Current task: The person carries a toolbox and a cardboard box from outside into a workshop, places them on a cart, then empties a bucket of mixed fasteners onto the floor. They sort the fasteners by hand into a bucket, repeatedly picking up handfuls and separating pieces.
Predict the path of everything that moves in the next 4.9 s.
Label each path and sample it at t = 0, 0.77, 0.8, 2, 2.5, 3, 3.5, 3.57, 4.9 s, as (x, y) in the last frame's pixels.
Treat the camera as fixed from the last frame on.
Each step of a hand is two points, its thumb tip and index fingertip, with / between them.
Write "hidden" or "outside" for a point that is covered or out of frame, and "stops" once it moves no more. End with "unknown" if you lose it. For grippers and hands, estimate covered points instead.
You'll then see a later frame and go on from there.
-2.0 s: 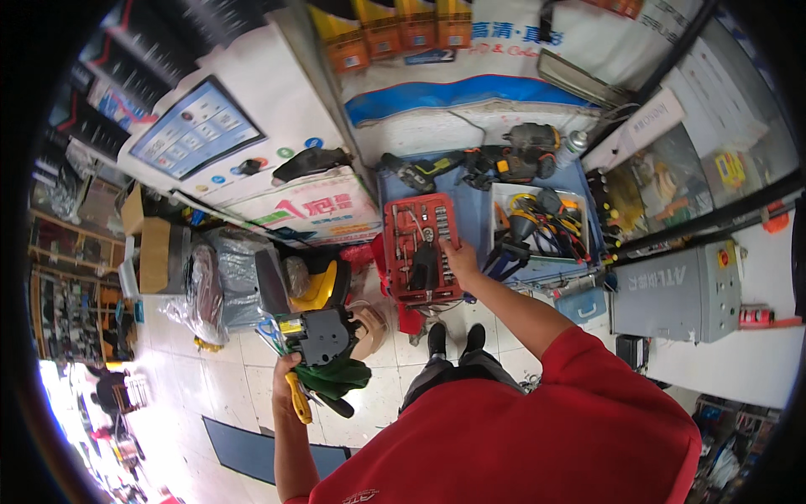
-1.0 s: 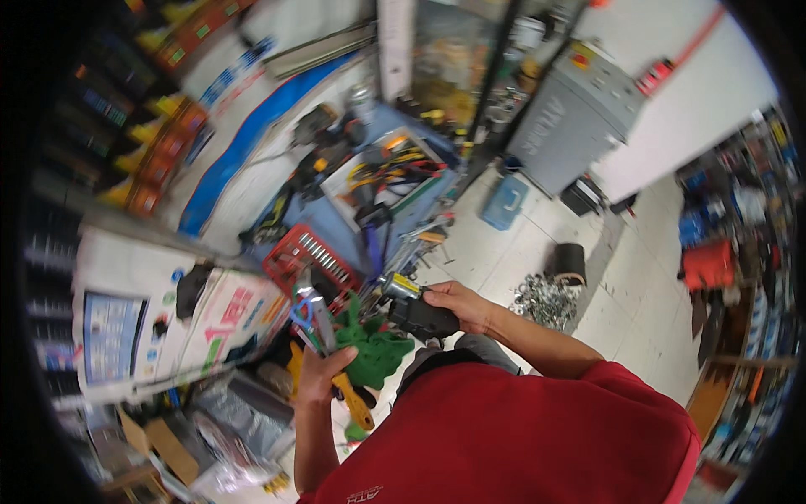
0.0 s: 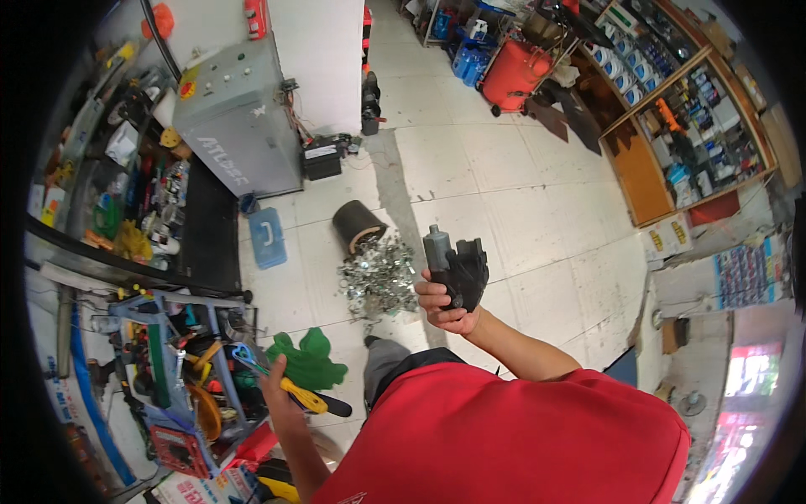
black and silver electric motor: (456, 270) (441, 134) (441, 133) (383, 158) (385, 156) (385, 156) (385, 156) (385, 156) hidden
green cloth: (309, 360) (397, 301) (404, 297) (501, 187) (506, 203) (520, 252) (548, 340) (547, 345) (473, 475)
yellow-handled pry tool: (287, 384) (382, 330) (390, 329) (518, 184) (529, 200) (561, 247) (577, 299) (584, 304) (495, 503)
green wire loop with blue handle: (244, 357) (347, 337) (355, 337) (500, 215) (519, 232) (554, 282) (597, 335) (607, 341) outside
screwdriver with black and orange handle: (330, 404) (435, 320) (443, 316) hidden hidden (566, 240) hidden hidden hidden
left hand: (280, 356)/(285, 349) (369, 313)/(369, 311) (374, 312)/(374, 310) (508, 188)/(509, 201) (521, 204)/(521, 217) (546, 250)/(530, 265) (566, 319)/(565, 315) (571, 327)/(567, 327) outside
right hand: (434, 269)/(421, 272) (439, 132)/(432, 148) (439, 131)/(434, 145) (374, 153)/(373, 153) (444, 162)/(444, 166) (516, 252)/(514, 263) (542, 348)/(542, 347) (541, 359)/(542, 359) (476, 494)/(460, 495)

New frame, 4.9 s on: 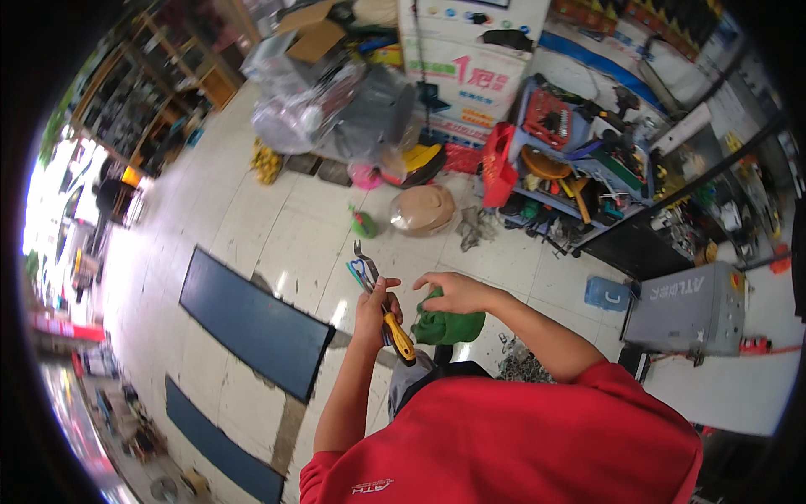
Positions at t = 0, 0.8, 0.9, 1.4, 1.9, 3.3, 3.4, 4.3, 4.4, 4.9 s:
green cloth: (447, 321) (539, 214) (560, 207) (606, 187) (636, 193) (630, 197) (635, 198) (680, 225) (687, 213) (711, 150)
yellow-handled pry tool: (388, 315) (554, 173) (574, 171) (614, 165) (622, 155) (616, 154) (616, 154) hidden hidden hidden
green wire loop with blue handle: (360, 275) (543, 134) (570, 136) (618, 140) (581, 106) (616, 154) (623, 158) (681, 181) (688, 170) (702, 112)
screwdriver with black and orange handle: hidden hidden hidden hidden (580, 139) (597, 190) (587, 185) hidden hidden hidden
left hand: (380, 278)/(398, 283) (563, 154)/(563, 173) (584, 154)/(580, 173) (620, 141)/(614, 153) (565, 92)/(571, 107) (584, 133)/(592, 144) (570, 126)/(578, 136) (566, 139)/(562, 137) (571, 130)/(567, 129) (654, 101)/(653, 86)
right hand: (423, 309)/(422, 291) (540, 180)/(539, 173) (563, 176)/(559, 170) (613, 166)/(608, 163) (625, 171)/(626, 174) (629, 174)/(626, 176) (635, 177)/(633, 180) (688, 205)/(687, 210) (697, 195)/(695, 201) (727, 133)/(721, 143)

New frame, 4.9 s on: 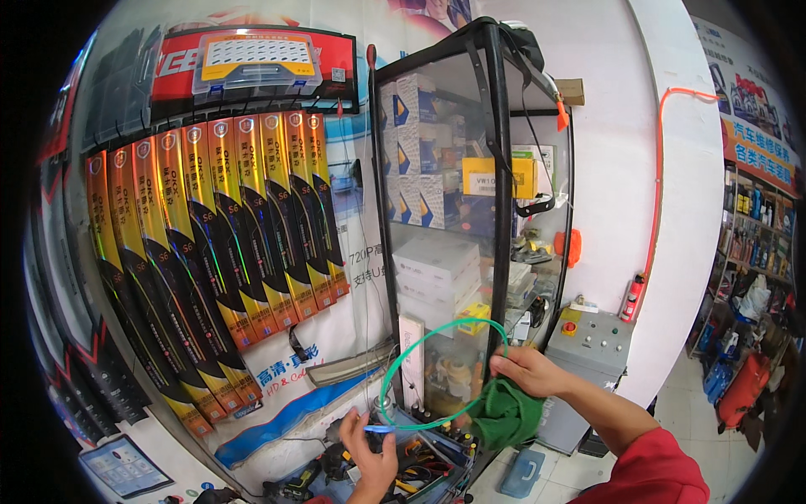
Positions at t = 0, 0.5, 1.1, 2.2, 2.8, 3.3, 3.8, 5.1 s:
green cloth: (506, 413) (520, 360) (500, 316) (512, 319) (481, 420) outside hidden outside
green wire loop with blue handle: (441, 374) (428, 317) (377, 59) (353, 78) hidden hidden hidden hidden
black and orange headlamp: (390, 492) (390, 492) (390, 492) (390, 492) (390, 492) (390, 492) (396, 499) (548, 481)
left hand: (390, 439)/(369, 423) (399, 381)/(398, 360) (387, 112)/(377, 114) (344, 98)/(334, 99) (404, 415)/(406, 407) outside unknown
right hand: (495, 361)/(497, 374) (475, 304)/(485, 320) (471, 276)/(460, 261) (486, 311)/(480, 294) (483, 372)/(476, 380) outside outside/(419, 492) outside/(508, 490)

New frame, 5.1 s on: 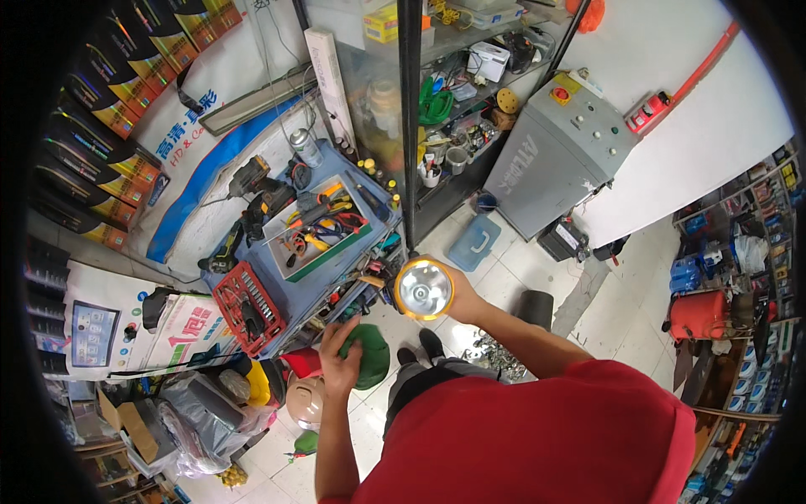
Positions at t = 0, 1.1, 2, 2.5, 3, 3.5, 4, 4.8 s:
green cloth: (366, 355) (461, 226) (530, 155) (512, 168) (526, 153) (539, 140) (530, 154) (547, 142)
black and orange headlamp: (421, 287) (512, 198) (568, 128) (545, 126) (551, 119) (560, 100) (549, 113) (570, 108)
left hand: (360, 350)/(348, 315) (475, 201)/(481, 182) (535, 150)/(534, 137) (517, 155)/(515, 141) (526, 144)/(519, 128) (530, 130)/(520, 115) (518, 142)/(508, 131) (537, 133)/(533, 117)
right hand: (416, 312)/(408, 275) (510, 195)/(511, 190) (551, 147)/(553, 145) (535, 149)/(537, 146) (529, 134)/(526, 137) (506, 54)/(506, 45) (525, 44)/(525, 43) (594, 103)/(596, 105)

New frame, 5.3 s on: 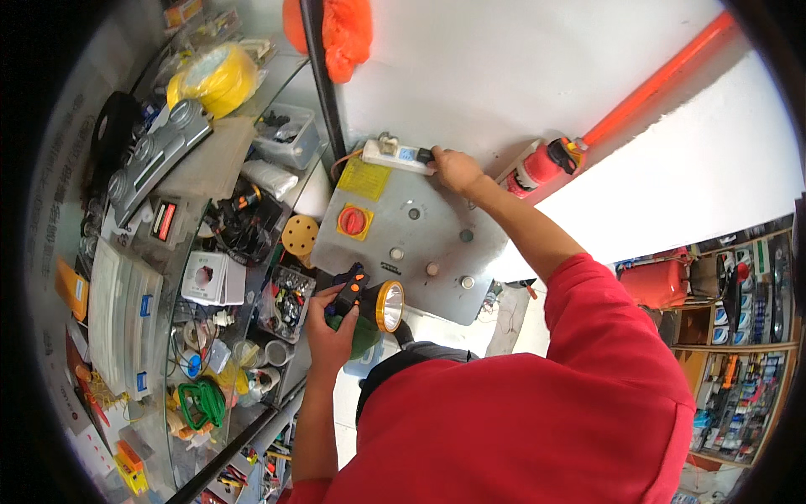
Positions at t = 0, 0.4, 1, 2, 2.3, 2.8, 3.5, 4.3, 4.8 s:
green cloth: (360, 336) (387, 302) (381, 295) (388, 283) (389, 281) (398, 279) (391, 298) (368, 440) (392, 493)
black and orange headlamp: (373, 302) (416, 266) (419, 266) (429, 236) (431, 235) (434, 224) (461, 178) (525, 252) (525, 252)
left hand: (354, 310)/(338, 295) (379, 268)/(365, 250) (384, 270)/(377, 250) (385, 253)/(379, 234) (388, 252)/(381, 235) (391, 243)/(384, 229) (376, 266)/(372, 252) (337, 434)/(344, 429) (392, 481)/(401, 476)
right hand: (430, 164)/(437, 159) (425, 163)/(429, 155) (440, 234)/(432, 242) (416, 224)/(416, 225) (417, 229)/(415, 227) (424, 223)/(418, 211) (456, 208)/(463, 177) (406, 389)/(375, 376) (378, 484)/(368, 479)

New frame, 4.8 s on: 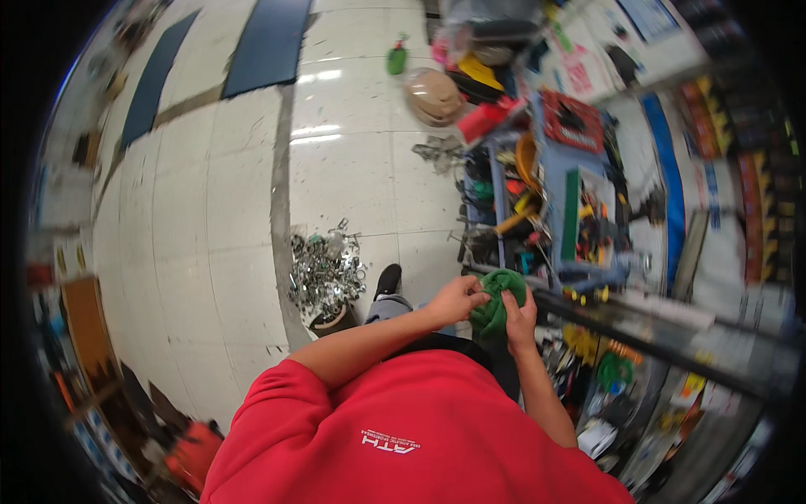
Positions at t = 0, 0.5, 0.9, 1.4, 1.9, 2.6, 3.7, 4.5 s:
green cloth: (499, 302) (445, 204) (399, 173) (370, 265) (520, 278) (494, 329) hidden hidden
handful of metal fasteners: hidden hidden hidden hidden hidden hidden (314, 234) (338, 220)
left hand: (488, 296)/(476, 301) (361, 265)/(367, 270) (375, 234)/(376, 233) (383, 261)/(373, 265) (520, 280)/(524, 279) (442, 306)/(453, 325) (388, 240)/(398, 250) (337, 228)/(339, 230)
right hand: (505, 290)/(508, 278) (451, 186)/(451, 180) (395, 164)/(399, 165) (369, 237)/(372, 240) (336, 153)/(337, 150) (386, 227)/(384, 224) (313, 232)/(304, 239) (327, 225)/(327, 229)

